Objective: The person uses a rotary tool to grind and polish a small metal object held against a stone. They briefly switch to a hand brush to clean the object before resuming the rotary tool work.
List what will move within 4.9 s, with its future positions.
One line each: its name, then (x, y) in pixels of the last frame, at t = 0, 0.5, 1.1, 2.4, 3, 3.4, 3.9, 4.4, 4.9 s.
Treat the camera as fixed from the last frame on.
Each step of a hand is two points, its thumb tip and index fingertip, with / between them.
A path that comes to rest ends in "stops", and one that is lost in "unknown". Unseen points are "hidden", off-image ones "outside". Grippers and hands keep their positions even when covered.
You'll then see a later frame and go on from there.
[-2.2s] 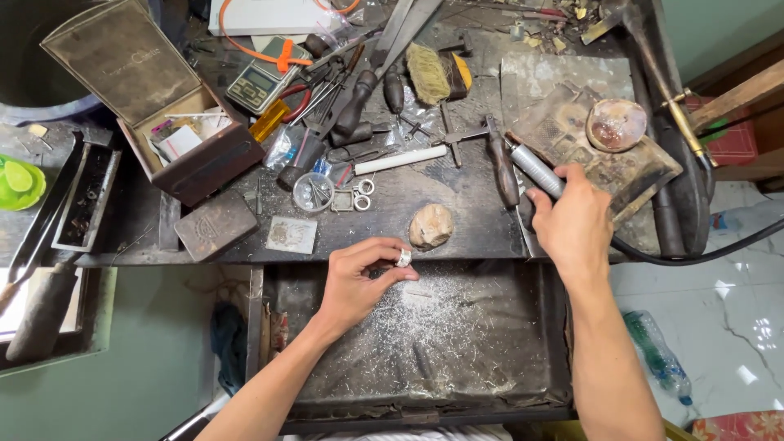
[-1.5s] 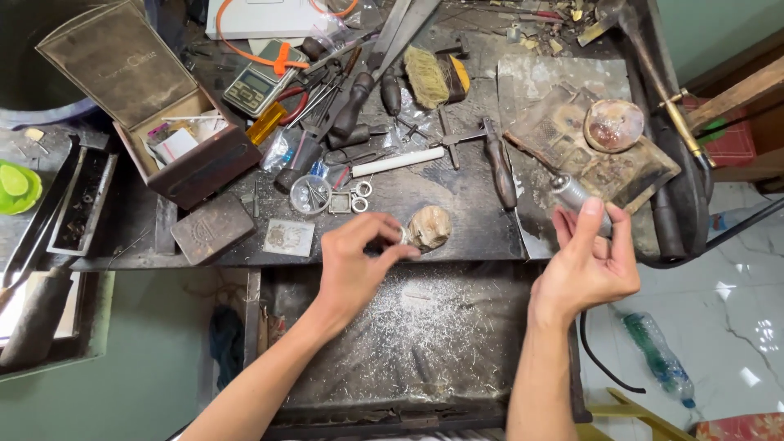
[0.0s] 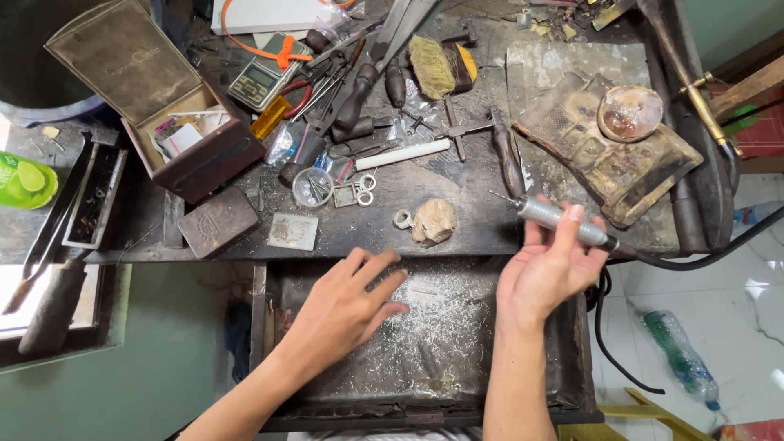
silver rotary tool handpiece: (564, 223) (527, 181) (533, 165) (541, 198) (533, 207) (527, 206) (521, 205) stops
small silver ring: (402, 219) (402, 219) (402, 219) (439, 199) stops
left hand: (404, 298)/(401, 280) (400, 166)/(393, 148) (395, 178)/(400, 162) (434, 199)/(439, 196) stops
right hand: (580, 211)/(598, 222) (501, 158)/(555, 174) (508, 141)/(566, 151) (574, 159)/(531, 193) (542, 163)/(520, 201) (530, 163)/(515, 202) (512, 163)/(505, 202) (505, 160)/(500, 198) (504, 158)/(501, 196)

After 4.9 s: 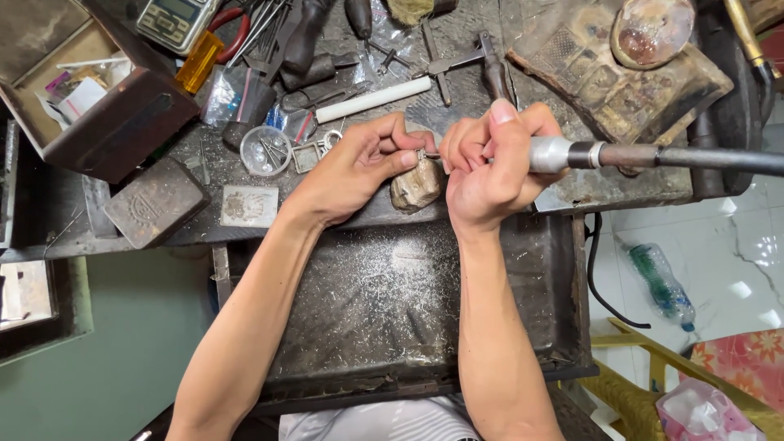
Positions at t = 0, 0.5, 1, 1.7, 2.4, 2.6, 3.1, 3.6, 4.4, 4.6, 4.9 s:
silver rotary tool handpiece: (522, 154) (522, 153) (522, 152) (521, 149) (577, 156) (564, 154) (528, 159) (519, 160) stops
left hand: (422, 157)/(419, 156) (420, 156)/(417, 156) (419, 156)/(416, 156) (420, 157)/(397, 157) (418, 155)/(418, 154) (416, 158)/(404, 157) (417, 156)/(401, 159) (418, 157)/(395, 158) stops
right hand: (500, 100)/(496, 151) (502, 99)/(498, 149) (502, 100)/(498, 149) (498, 105)/(506, 146) (580, 96)/(554, 147) (597, 105)/(541, 150) (525, 108)/(516, 153) (500, 114)/(503, 157) (493, 117)/(499, 154) stops

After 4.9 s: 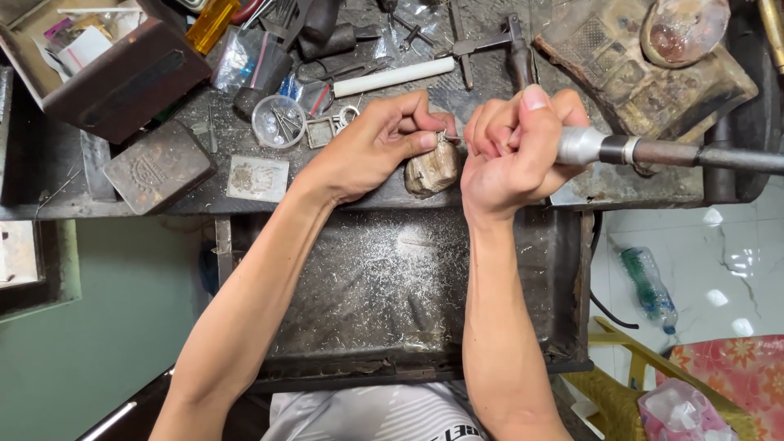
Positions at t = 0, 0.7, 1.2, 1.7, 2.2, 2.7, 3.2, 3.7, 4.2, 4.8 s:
silver rotary tool handpiece: (546, 145) (549, 141) (588, 121) (538, 49) (575, 126) (554, 141) (547, 139) (550, 139) (576, 132) (550, 56)
left hand: (440, 137)/(414, 137) (442, 138)/(415, 139) (439, 138)/(437, 138) (438, 136)/(430, 138) (437, 139)/(438, 137) (438, 140)/(436, 139) (441, 139)/(438, 137) (442, 139)/(441, 139) (440, 140)/(441, 137) (438, 139)/(426, 136)
right hand: (529, 98)/(530, 141) (534, 95)/(537, 140) (594, 64)/(575, 116) outside/(527, 43) (577, 72)/(558, 125) (541, 84)/(531, 140) (528, 87)/(525, 138) (529, 85)/(526, 137) (566, 76)/(552, 129) (545, 3)/(534, 50)

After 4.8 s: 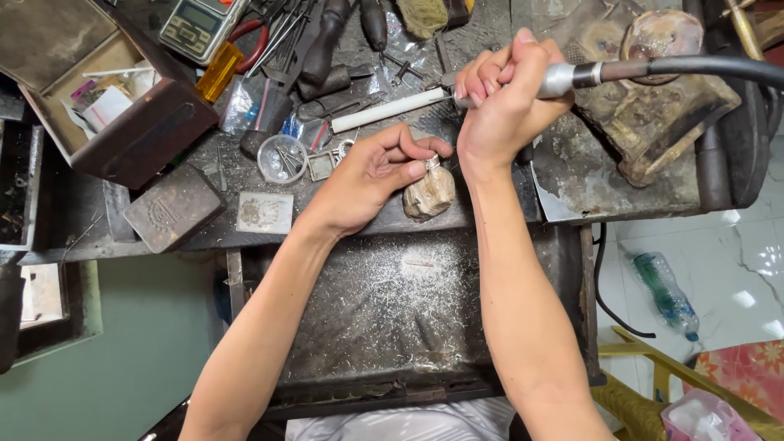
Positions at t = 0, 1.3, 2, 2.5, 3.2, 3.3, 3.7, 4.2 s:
silver rotary tool handpiece: (528, 87) (558, 161) (554, 162) (553, 162) stops
right hand: (519, 40)/(513, 82) (548, 119)/(543, 158) (542, 120)/(537, 159) (542, 112)/(534, 163) (534, 111)/(533, 159) stops

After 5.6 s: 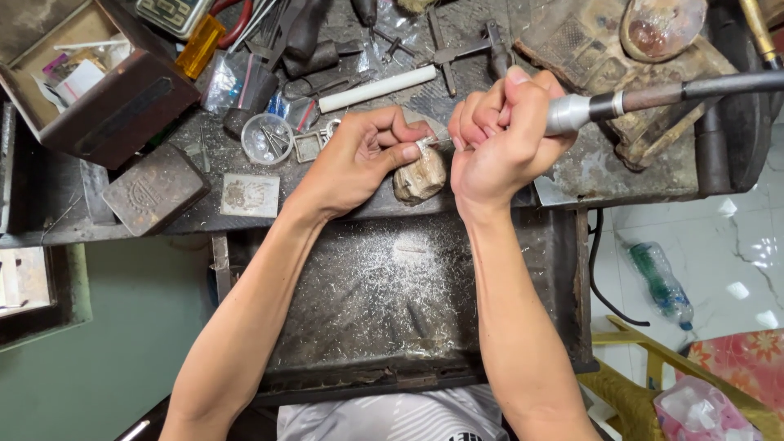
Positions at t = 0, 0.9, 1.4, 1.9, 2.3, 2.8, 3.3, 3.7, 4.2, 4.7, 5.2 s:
silver rotary tool handpiece: (538, 123) (537, 131) (577, 125) (540, 92) (526, 63) (522, 63) (554, 123) (542, 128) (537, 125) (534, 120) (534, 126)
right hand: (514, 78)/(519, 123) (514, 86)/(520, 130) (574, 74)/(558, 127) (540, 45)/(527, 86) (523, 8)/(513, 52) (514, 14)/(509, 57) (538, 78)/(536, 122) (524, 84)/(526, 130) (515, 82)/(515, 126) stops

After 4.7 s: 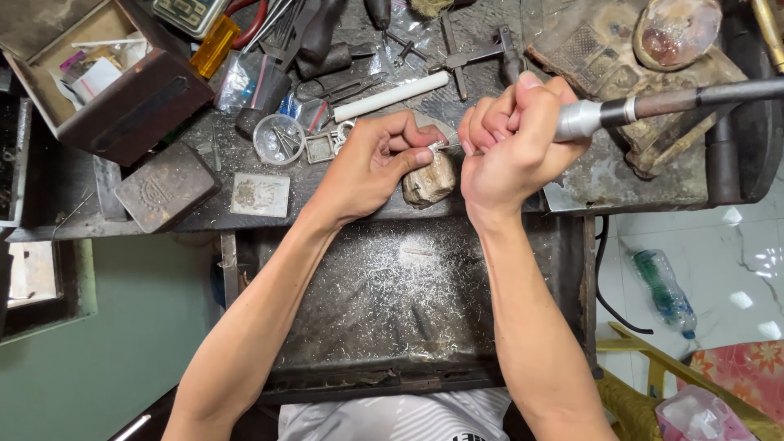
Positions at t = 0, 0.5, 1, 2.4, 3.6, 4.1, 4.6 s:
silver rotary tool handpiece: (546, 127) (546, 134) (544, 133) (519, 67) (551, 147) (531, 146) (539, 134)
small silver ring: (437, 146) (439, 146) (437, 146) (418, 139) (435, 149) stops
left hand: (432, 153)/(416, 157) (434, 153)/(417, 157) (434, 154)/(416, 156) (437, 155)/(411, 128) (432, 153)/(429, 147) stops
right hand: (523, 85)/(528, 130) (527, 88)/(527, 134) (522, 90)/(526, 134) (512, 15)/(511, 62) (535, 91)/(527, 146) (506, 93)/(502, 145) (510, 84)/(512, 136)

